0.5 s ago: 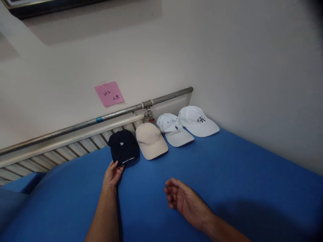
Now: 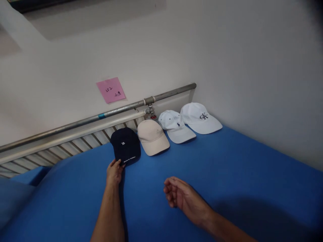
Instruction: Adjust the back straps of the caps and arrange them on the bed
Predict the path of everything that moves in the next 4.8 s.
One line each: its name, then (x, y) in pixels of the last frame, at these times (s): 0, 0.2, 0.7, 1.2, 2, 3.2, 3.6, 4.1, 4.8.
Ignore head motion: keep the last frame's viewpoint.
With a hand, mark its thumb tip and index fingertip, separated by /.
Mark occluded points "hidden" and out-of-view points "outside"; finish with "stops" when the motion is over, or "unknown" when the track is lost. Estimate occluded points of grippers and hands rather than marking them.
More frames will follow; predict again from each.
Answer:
gray embroidered baseball cap: hidden hidden hidden outside outside (158, 207) (153, 208) (153, 213) (152, 210)
left hand: (120, 159)/(117, 157) (119, 159)/(117, 158) (120, 163)/(118, 162) (123, 187)/(123, 183) outside (141, 237)/(153, 222) (153, 240)/(158, 238) (148, 223)/(148, 219) (150, 217)/(151, 217)
right hand: (170, 178)/(166, 184) (167, 181)/(166, 188) (163, 184)/(165, 189) (157, 197)/(160, 193) (158, 204)/(160, 198) (175, 193)/(166, 178) (182, 237)/outside (167, 204)/(161, 206) (161, 213)/(160, 215)

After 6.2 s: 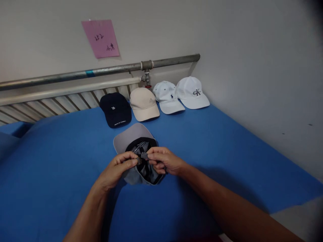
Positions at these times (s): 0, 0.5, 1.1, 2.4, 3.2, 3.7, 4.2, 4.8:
left hand: (138, 159)/(138, 161) (139, 161)/(140, 164) (140, 163)/(139, 167) (142, 163)/(141, 168) (140, 173)/(141, 171) (142, 169)/(140, 167) (146, 170)/(143, 169) (146, 171)/(143, 171)
right hand: (147, 156)/(149, 157) (146, 163)/(148, 164) (145, 166)/(146, 167) (146, 167)/(144, 160) (147, 165)/(144, 162) (147, 165)/(147, 164) (151, 166)/(149, 167) (150, 170)/(148, 170)

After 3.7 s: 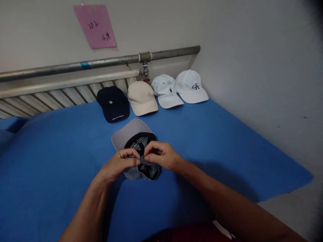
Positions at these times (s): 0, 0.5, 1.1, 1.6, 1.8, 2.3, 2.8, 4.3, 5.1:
left hand: (141, 161)/(139, 160) (144, 162)/(141, 162) (144, 163)/(141, 163) (144, 166)/(142, 164) (143, 165)/(141, 163) (140, 161)/(138, 162) (138, 158)/(136, 156) (139, 166)/(138, 168) (137, 159)/(138, 168)
right hand: (144, 157)/(145, 156) (148, 158)/(147, 159) (147, 162)/(146, 162) (144, 162)/(146, 158) (144, 160)/(146, 158) (141, 166)/(138, 157) (142, 164)/(139, 157) (146, 163)/(139, 154) (150, 159)/(147, 160)

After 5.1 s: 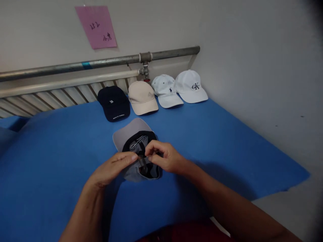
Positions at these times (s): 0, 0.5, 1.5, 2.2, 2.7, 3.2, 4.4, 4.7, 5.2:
gray embroidered baseball cap: (138, 151) (138, 151) (139, 151) (136, 156) (139, 160) (149, 155) (148, 155) (135, 149) (134, 147)
left hand: (138, 157)/(138, 165) (141, 161)/(139, 166) (142, 163)/(142, 171) (121, 180)/(121, 189) (127, 194)/(134, 196) (132, 144)/(126, 157) (132, 147)/(132, 147) (120, 137)/(119, 138) (120, 148)/(124, 146)
right hand: (150, 156)/(147, 157) (150, 154)/(149, 154) (148, 158)/(148, 160) (159, 138)/(152, 133) (156, 141)/(150, 141) (159, 132)/(160, 131) (143, 165)/(135, 160) (147, 159)/(141, 159) (160, 147)/(146, 149)

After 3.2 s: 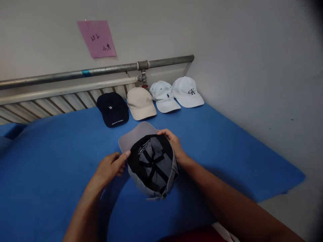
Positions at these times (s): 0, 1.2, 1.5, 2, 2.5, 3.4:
gray embroidered baseball cap: (149, 161) (147, 161) (135, 154) (133, 153) (134, 157) (141, 166)
left hand: (131, 150)/(125, 163) (132, 153)/(132, 153) (119, 143)/(119, 144) (120, 155)/(123, 152) (119, 180)/(128, 175) (122, 156)/(125, 160)
right hand: (159, 137)/(159, 136) (143, 171)/(135, 166) (147, 165)/(141, 165) (159, 152)/(146, 155) (161, 157)/(154, 163) (156, 147)/(158, 150)

